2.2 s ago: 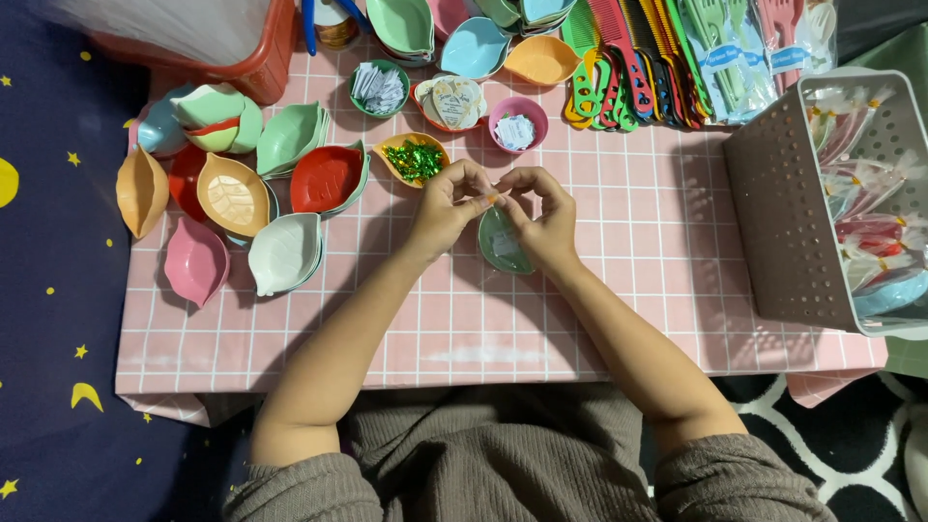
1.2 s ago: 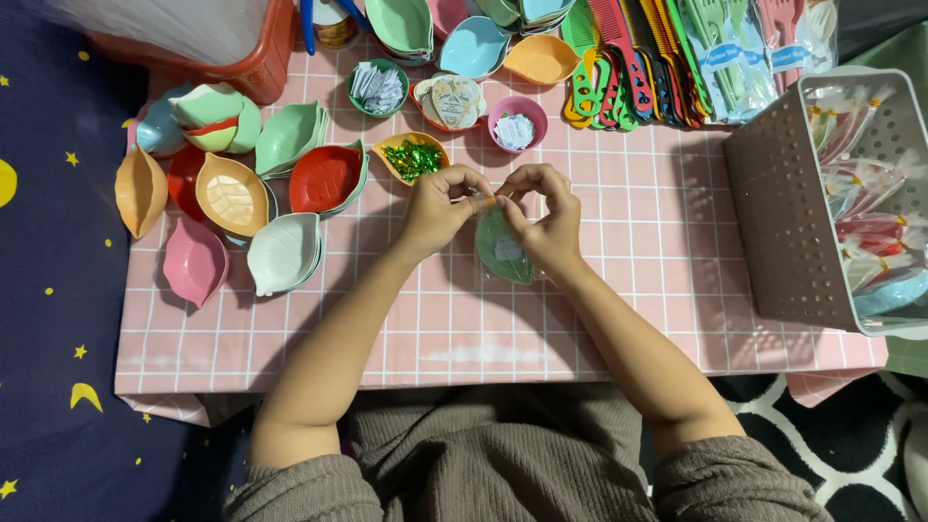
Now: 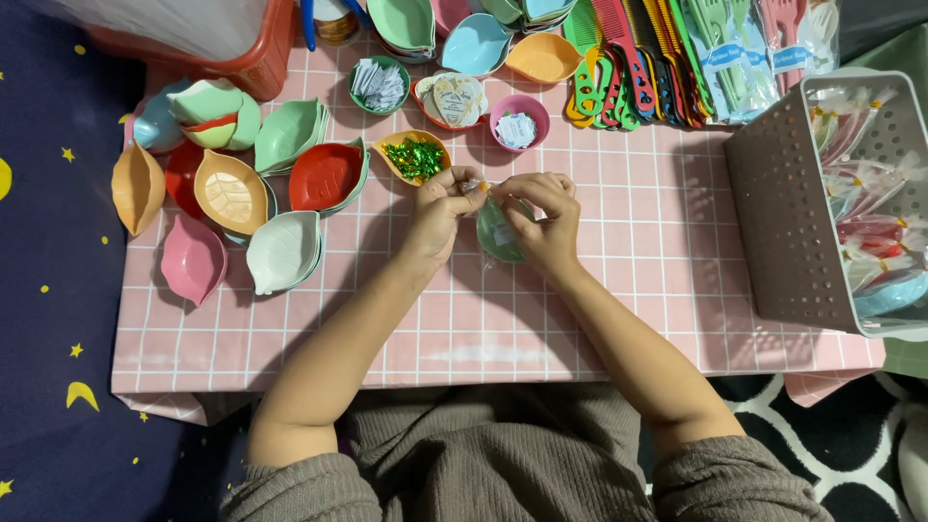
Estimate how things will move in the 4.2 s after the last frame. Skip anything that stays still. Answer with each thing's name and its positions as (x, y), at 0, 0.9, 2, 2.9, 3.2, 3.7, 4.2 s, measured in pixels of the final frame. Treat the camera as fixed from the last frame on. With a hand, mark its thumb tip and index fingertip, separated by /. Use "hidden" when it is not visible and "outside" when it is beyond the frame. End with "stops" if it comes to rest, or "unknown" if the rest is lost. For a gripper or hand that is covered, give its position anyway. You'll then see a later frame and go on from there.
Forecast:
left hand: (491, 186)/(482, 174) (487, 183)/(488, 170) (512, 196)/(505, 189) (507, 195)/(501, 197) (504, 199)/(505, 197) (500, 187)/(494, 182) (495, 180)/(491, 189)
right hand: (501, 198)/(494, 194) (509, 194)/(489, 193) (507, 184)/(505, 187) (515, 182)/(516, 186) (504, 186)/(504, 187) (498, 190)/(500, 168) (498, 191)/(513, 161)

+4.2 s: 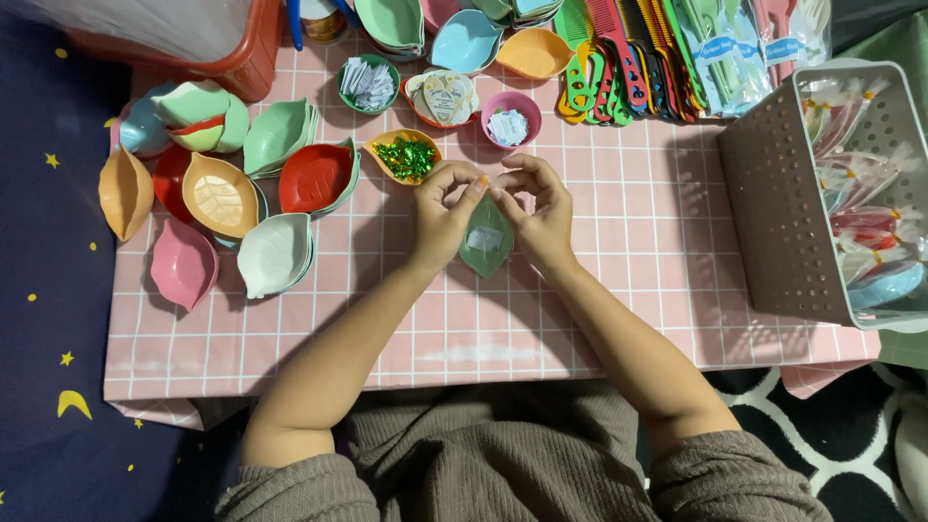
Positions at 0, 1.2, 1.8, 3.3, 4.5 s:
green leaf dish wrapped in clear plastic: (486, 238) (486, 249) (486, 236) (922, 288) (863, 281)
left hand: (487, 178)/(484, 187) (481, 184)/(479, 187) (472, 172)/(473, 152) (526, 248)/(537, 229) (525, 249)/(536, 231)
right hand: (491, 189)/(505, 158) (480, 202)/(498, 154) (490, 194)/(512, 148) outside (870, 268)/(903, 294)

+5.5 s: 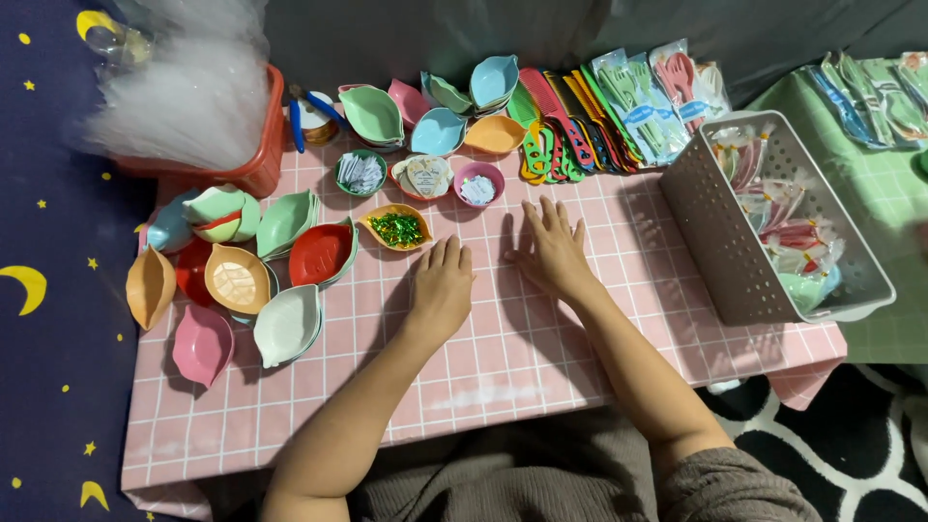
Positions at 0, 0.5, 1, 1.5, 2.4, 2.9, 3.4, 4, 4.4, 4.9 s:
clear plastic bag: hidden hidden hidden (113, 153) (402, 192) (441, 215) (453, 220) (472, 227) (492, 240) (498, 246)
left hand: (472, 275)/(465, 247) (222, 160)/(204, 153) (158, 163)/(162, 159) (131, 138)/(120, 153) (378, 203)/(362, 189) (402, 218)/(392, 208) (412, 228)/(408, 216) (417, 233)/(428, 217) (468, 250)/(464, 225) (484, 269)/(457, 217)
right hand: (511, 259)/(525, 204) (503, 254)/(520, 212) (503, 254)/(520, 215) (502, 253)/(520, 215) (521, 242)/(521, 219) (499, 256)/(498, 253) (514, 230)/(518, 227) (519, 230)/(508, 242) (511, 233)/(507, 237) (521, 221)/(518, 226)

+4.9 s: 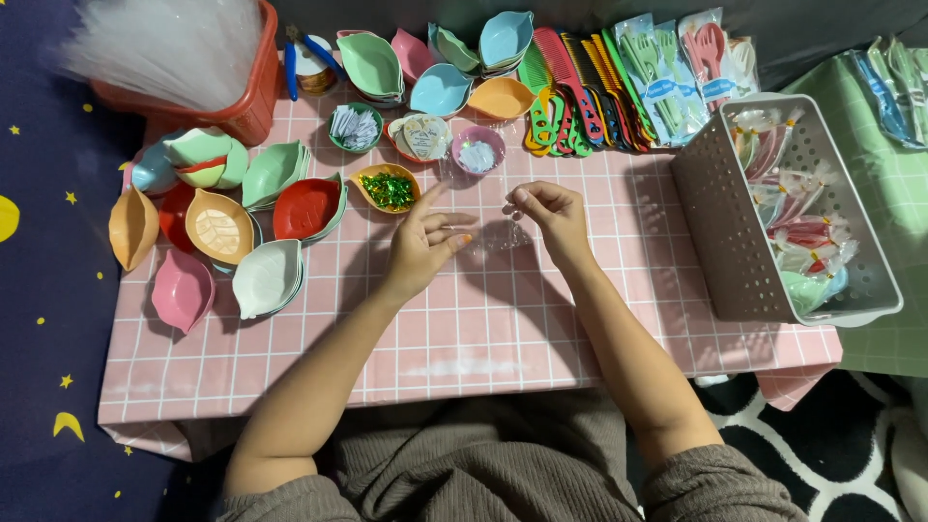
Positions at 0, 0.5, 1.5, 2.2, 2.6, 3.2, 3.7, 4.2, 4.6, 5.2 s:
clear plastic bag: (486, 215) (482, 225) (494, 243) (457, 187) (449, 188) (491, 257) (481, 274) (483, 278) (475, 286) (483, 281)
left hand: (468, 238)/(446, 180) (466, 252)/(477, 198) (466, 248)/(471, 194) (427, 214)/(398, 158) (417, 207)/(385, 153) (466, 234)/(449, 193) (465, 234)/(463, 218) (469, 234)/(462, 236) (468, 232)/(454, 244) (431, 220)/(428, 204)
right hand: (512, 190)/(509, 196) (502, 200)/(496, 206) (524, 185)/(513, 210) (490, 228)/(491, 222) (505, 208)/(511, 227) (485, 228)/(487, 193) (477, 232)/(481, 213) (477, 238)/(486, 231) (477, 248)/(488, 249) (485, 240)/(493, 238)

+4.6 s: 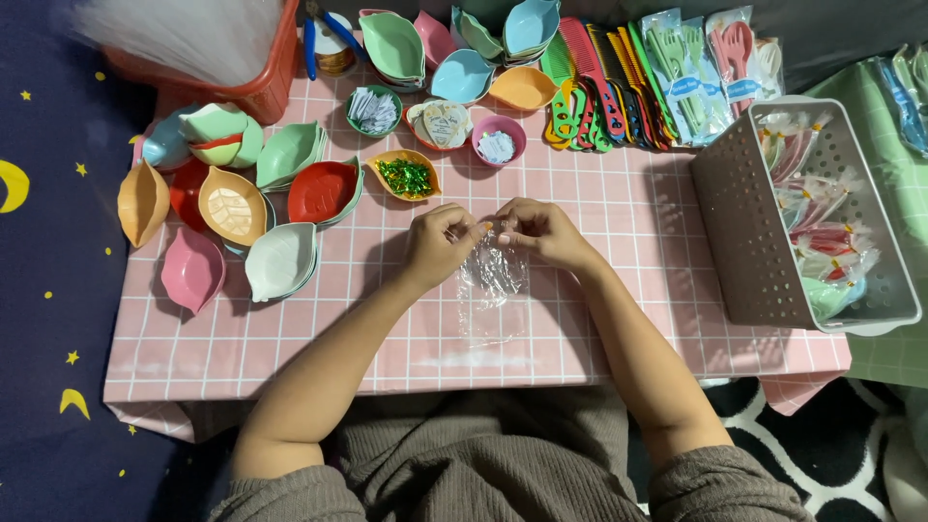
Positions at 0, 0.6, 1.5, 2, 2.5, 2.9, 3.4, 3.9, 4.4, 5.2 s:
clear plastic bag: (492, 278) (499, 274) (499, 270) (499, 272) (502, 272) (522, 282) (529, 288) (535, 286) (532, 273) (514, 273)
white leaf-shaped dish: (281, 261) (281, 261) (282, 252) (326, 242) (475, 194) (473, 212) (485, 226) (490, 231) (496, 214) (496, 209)
left hand: (487, 223)/(473, 235) (452, 210)/(450, 193) (313, 279)/(254, 233) (360, 271)/(300, 211) (467, 232)/(471, 163) (464, 249)/(464, 183) (475, 259)/(484, 188) (483, 261)/(483, 194) (481, 226)/(471, 181) (486, 226)/(482, 205)
right hand: (496, 240)/(506, 242) (504, 233)/(512, 231) (502, 235)/(510, 234) (501, 236)/(509, 234) (504, 241)/(509, 238) (506, 246)/(511, 238) (503, 236)/(512, 223) (507, 234)/(512, 220) (510, 222)/(511, 180) (521, 188)/(513, 177)

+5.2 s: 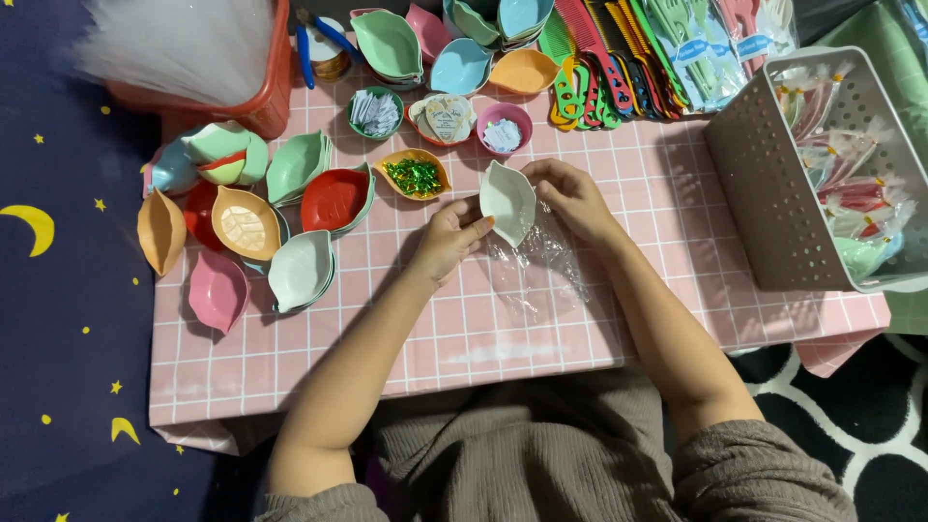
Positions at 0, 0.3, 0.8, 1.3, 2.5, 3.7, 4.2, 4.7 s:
clear plastic bag: (532, 264) (531, 261) (524, 254) (529, 256) (529, 266) (531, 270) (510, 280) (507, 280)
white leaf-shaped dish: (508, 202) (506, 201) (500, 196) (499, 196) (496, 202) (508, 206) (515, 226) (516, 223)
small white paper label: hidden hidden hidden (499, 131) (489, 182) (504, 208) (512, 226) (513, 224)
left hand: (499, 220)/(492, 198) (496, 215)/(487, 193) (491, 211)/(480, 185) (491, 209)/(479, 185) (491, 206)/(488, 190) (495, 215)/(493, 195) (497, 217)/(496, 186) (496, 214)/(490, 197)
right hand: (532, 178)/(521, 167) (522, 142)/(524, 133) (508, 135)/(513, 128) (497, 132)/(510, 121) (485, 173)/(480, 171) (541, 198)/(519, 162) (530, 215)/(509, 175) (522, 201)/(513, 170)

